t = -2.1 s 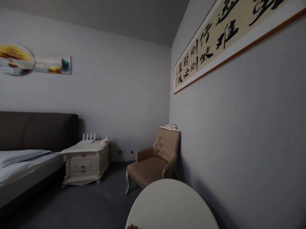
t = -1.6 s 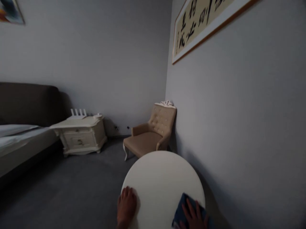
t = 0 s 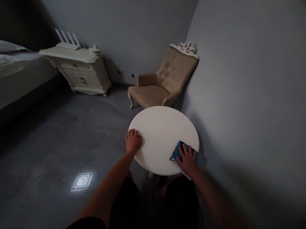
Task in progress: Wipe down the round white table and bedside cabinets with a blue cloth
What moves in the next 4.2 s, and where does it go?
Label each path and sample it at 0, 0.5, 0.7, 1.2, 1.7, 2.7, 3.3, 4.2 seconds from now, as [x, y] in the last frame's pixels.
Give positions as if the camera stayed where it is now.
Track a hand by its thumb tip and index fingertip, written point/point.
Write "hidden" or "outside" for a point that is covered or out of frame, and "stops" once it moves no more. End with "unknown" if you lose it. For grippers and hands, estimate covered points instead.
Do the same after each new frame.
blue cloth: [185, 155] [184, 117] [184, 115] [183, 144] [180, 143] [177, 126] [174, 145] [171, 119]
left hand: [139, 135]/[139, 132] [139, 134]/[138, 131] [139, 134]/[139, 131] [141, 134]/[140, 131] [139, 130]/[134, 128] stops
right hand: [177, 157]/[179, 147] [177, 113]/[180, 110] [176, 111]/[180, 108] [173, 146]/[175, 137] [171, 143]/[172, 135] [169, 125]/[172, 120] [165, 147]/[167, 138] [163, 117]/[166, 113]

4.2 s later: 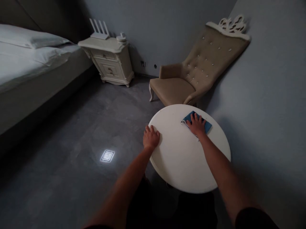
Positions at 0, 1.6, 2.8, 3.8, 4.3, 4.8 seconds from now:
blue cloth: [197, 123] [170, 110] [170, 121] [213, 146] [154, 143] [229, 167]
right hand: [187, 120]/[191, 115] [160, 109]/[163, 104] [161, 120]/[165, 114] [201, 139]/[205, 135] [141, 147]/[145, 135] [218, 158]/[221, 151]

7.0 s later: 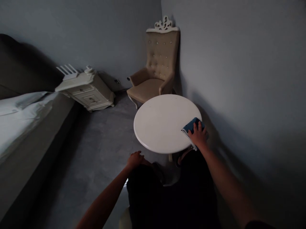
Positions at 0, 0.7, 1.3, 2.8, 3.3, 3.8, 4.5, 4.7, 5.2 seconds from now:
blue cloth: [194, 128] [179, 97] [142, 106] [193, 111] [171, 96] [140, 110] [168, 148] [180, 145] [194, 119]
left hand: [142, 157]/[142, 154] [139, 152]/[142, 152] [141, 147]/[143, 149] [142, 149]/[143, 153] [138, 147]/[141, 147] unknown
right hand: [189, 130]/[194, 123] [177, 95]/[181, 96] [132, 109]/[136, 109] [193, 111]/[199, 107] [170, 93]/[174, 94] [133, 112]/[135, 110] [162, 158]/[158, 148] [174, 151]/[173, 141] [194, 119]/[202, 115]

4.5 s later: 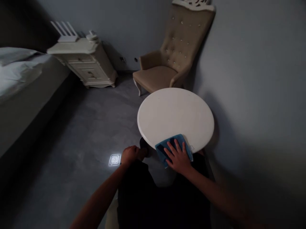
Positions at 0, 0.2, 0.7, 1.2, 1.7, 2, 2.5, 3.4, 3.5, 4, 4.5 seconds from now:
blue cloth: [174, 150] [187, 150] [208, 125] [177, 111] [150, 98] [145, 108] [157, 111] [181, 118] [198, 120] [172, 126] [174, 133]
left hand: [137, 148]/[137, 152] [139, 147]/[139, 151] [142, 145]/[141, 150] [143, 141]/[143, 146] [141, 142]/[142, 146] [140, 144]/[140, 149] [138, 145]/[138, 149] [141, 145]/[141, 149] stops
right hand: [166, 160]/[163, 148] [179, 156]/[180, 144] [208, 125]/[217, 122] unknown

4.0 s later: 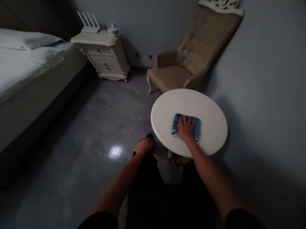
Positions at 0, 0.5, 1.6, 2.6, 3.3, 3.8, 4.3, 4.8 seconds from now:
blue cloth: [186, 127] [188, 133] [183, 146] hidden [159, 103] [187, 150] [218, 123] [200, 96]
right hand: [178, 125]/[180, 118] [178, 134]/[182, 125] [172, 154]/[173, 139] unknown

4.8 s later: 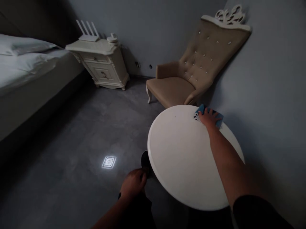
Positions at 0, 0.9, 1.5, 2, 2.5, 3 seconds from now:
blue cloth: [208, 116] [182, 189] [234, 175] [216, 126] [166, 113] [216, 122]
left hand: [145, 173]/[147, 174] [150, 182]/[148, 183] [148, 183]/[146, 186] [147, 176]/[146, 181] [144, 173]/[145, 177] [146, 173]/[145, 179]
right hand: [199, 111]/[206, 109] [168, 206]/[169, 177] [226, 172]/[229, 162] [209, 120]/[215, 117] [155, 111]/[159, 107] [209, 117]/[214, 114]

